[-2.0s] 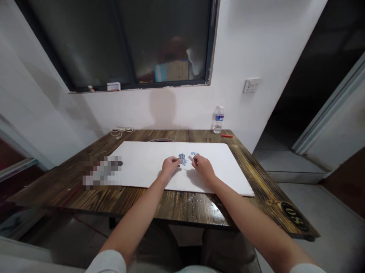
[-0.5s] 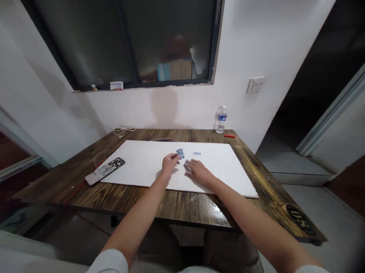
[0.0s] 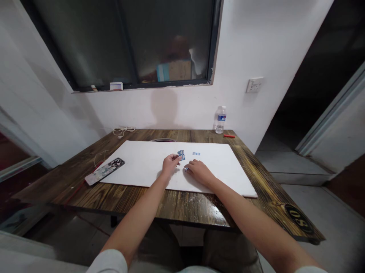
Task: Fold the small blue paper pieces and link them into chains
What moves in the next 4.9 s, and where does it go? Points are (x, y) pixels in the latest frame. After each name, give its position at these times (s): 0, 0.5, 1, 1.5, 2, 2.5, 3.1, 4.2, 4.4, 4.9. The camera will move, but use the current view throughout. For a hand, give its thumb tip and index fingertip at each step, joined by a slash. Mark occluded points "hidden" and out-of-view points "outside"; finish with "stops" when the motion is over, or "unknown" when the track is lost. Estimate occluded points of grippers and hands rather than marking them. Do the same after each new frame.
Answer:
bunch of small blue paper pieces: (181, 155) (182, 155) (182, 155) (183, 156) (183, 156) (183, 156) (182, 155) (190, 161) (188, 162) (185, 159)
left hand: (183, 157)/(179, 158) (183, 157)/(180, 158) (184, 157)/(180, 158) (184, 158)/(181, 159) (185, 158)/(182, 159) (185, 158)/(181, 159) (183, 157)/(180, 158) (191, 165)/(188, 166) (189, 163)/(187, 164) (187, 160)/(184, 161)
right hand: (187, 170)/(184, 168) (188, 170)/(187, 167) (187, 172)/(188, 169) (187, 172)/(188, 165) (187, 170)/(188, 167) (189, 168)/(190, 164) (197, 170)/(192, 165) (189, 165)/(196, 162) (194, 159)/(196, 159) (192, 165)/(195, 158)

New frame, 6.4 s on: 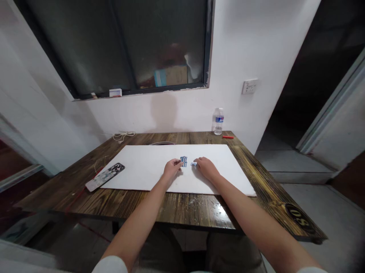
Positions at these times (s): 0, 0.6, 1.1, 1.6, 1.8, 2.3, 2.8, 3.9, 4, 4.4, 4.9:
bunch of small blue paper pieces: (184, 162) (184, 162) (183, 162) (187, 164) (187, 164) (188, 168) (190, 164) (188, 167) (188, 169) (187, 168) (187, 165)
left hand: (185, 162)/(182, 164) (186, 162)/(182, 163) (185, 163)/(182, 165) (188, 166)/(185, 167) (187, 166)/(186, 165) (188, 170)/(189, 170) (188, 168)/(189, 167) (186, 168)/(187, 165) (186, 170)/(187, 169) (186, 171)/(187, 169) (187, 167)/(187, 166)
right hand: (199, 165)/(194, 163) (197, 164)/(197, 166) (193, 162)/(194, 167) (190, 165)/(189, 166) stops

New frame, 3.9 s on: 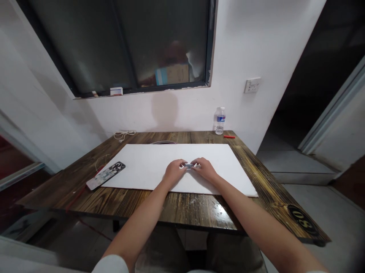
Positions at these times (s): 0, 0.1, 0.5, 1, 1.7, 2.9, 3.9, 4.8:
left hand: (187, 168)/(188, 165) (187, 170)/(188, 168) (187, 170)/(187, 168) (188, 167)/(187, 165) (188, 169)/(189, 168) (187, 170)/(186, 172) (188, 169)/(187, 170) (186, 170)/(188, 169)
right hand: (193, 168)/(191, 166) (192, 169)/(191, 167) (192, 169)/(191, 166) (190, 167)/(190, 166) (190, 169)/(189, 168) (191, 173)/(192, 174) (192, 168)/(190, 167) (193, 169)/(189, 169)

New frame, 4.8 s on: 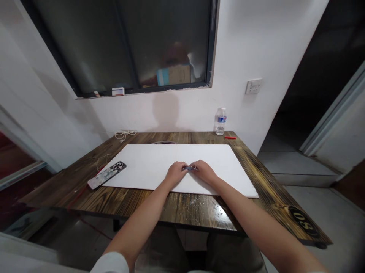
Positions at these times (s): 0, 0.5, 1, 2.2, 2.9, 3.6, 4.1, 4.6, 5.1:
left hand: (187, 170)/(189, 169) (186, 170)/(188, 166) (186, 169)/(189, 167) (190, 171)/(189, 172) (191, 172)/(191, 171) (191, 165)/(188, 166) stops

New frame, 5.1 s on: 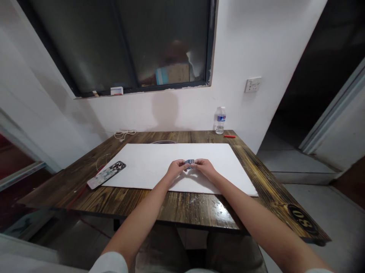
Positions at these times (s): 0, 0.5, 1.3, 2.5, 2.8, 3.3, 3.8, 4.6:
bunch of small blue paper pieces: (190, 163) (188, 163) (185, 160) (182, 159) (183, 159) (183, 159) (185, 161) (188, 162)
left hand: (191, 164)/(188, 166) (189, 162)/(186, 165) (186, 159)/(184, 163) (184, 158)/(182, 162) (184, 159)/(182, 162) (184, 159)/(182, 162) (187, 160)/(184, 164) (189, 162)/(186, 165)

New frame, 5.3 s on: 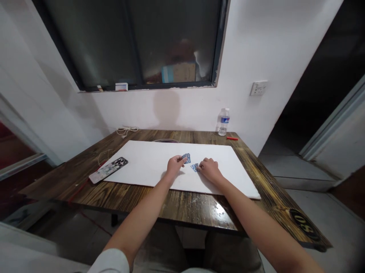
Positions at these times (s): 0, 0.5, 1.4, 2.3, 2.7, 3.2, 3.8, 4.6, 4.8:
bunch of small blue paper pieces: (186, 159) (188, 160) (191, 162) (188, 159) (189, 160) (192, 162) (190, 162) (183, 157) (183, 157)
small blue paper piece: hidden hidden (196, 160) (200, 165) stops
small blue paper piece: hidden hidden hidden hidden hidden hidden (195, 161) (202, 166) (201, 167)
left hand: (188, 157)/(185, 161) (190, 160)/(187, 163) (194, 163)/(190, 165) (189, 158)/(186, 162) (190, 159)/(187, 162) (195, 163)/(191, 165) (194, 162)/(190, 165) (184, 155)/(182, 157) (184, 155)/(183, 157)
right hand: (198, 167)/(200, 170) (196, 161)/(198, 163) (195, 162)/(197, 166) (200, 168)/(201, 165) (199, 164)/(201, 166) (193, 164)/(197, 166) (196, 161)/(197, 164) (204, 162)/(206, 169) (200, 165)/(201, 167)

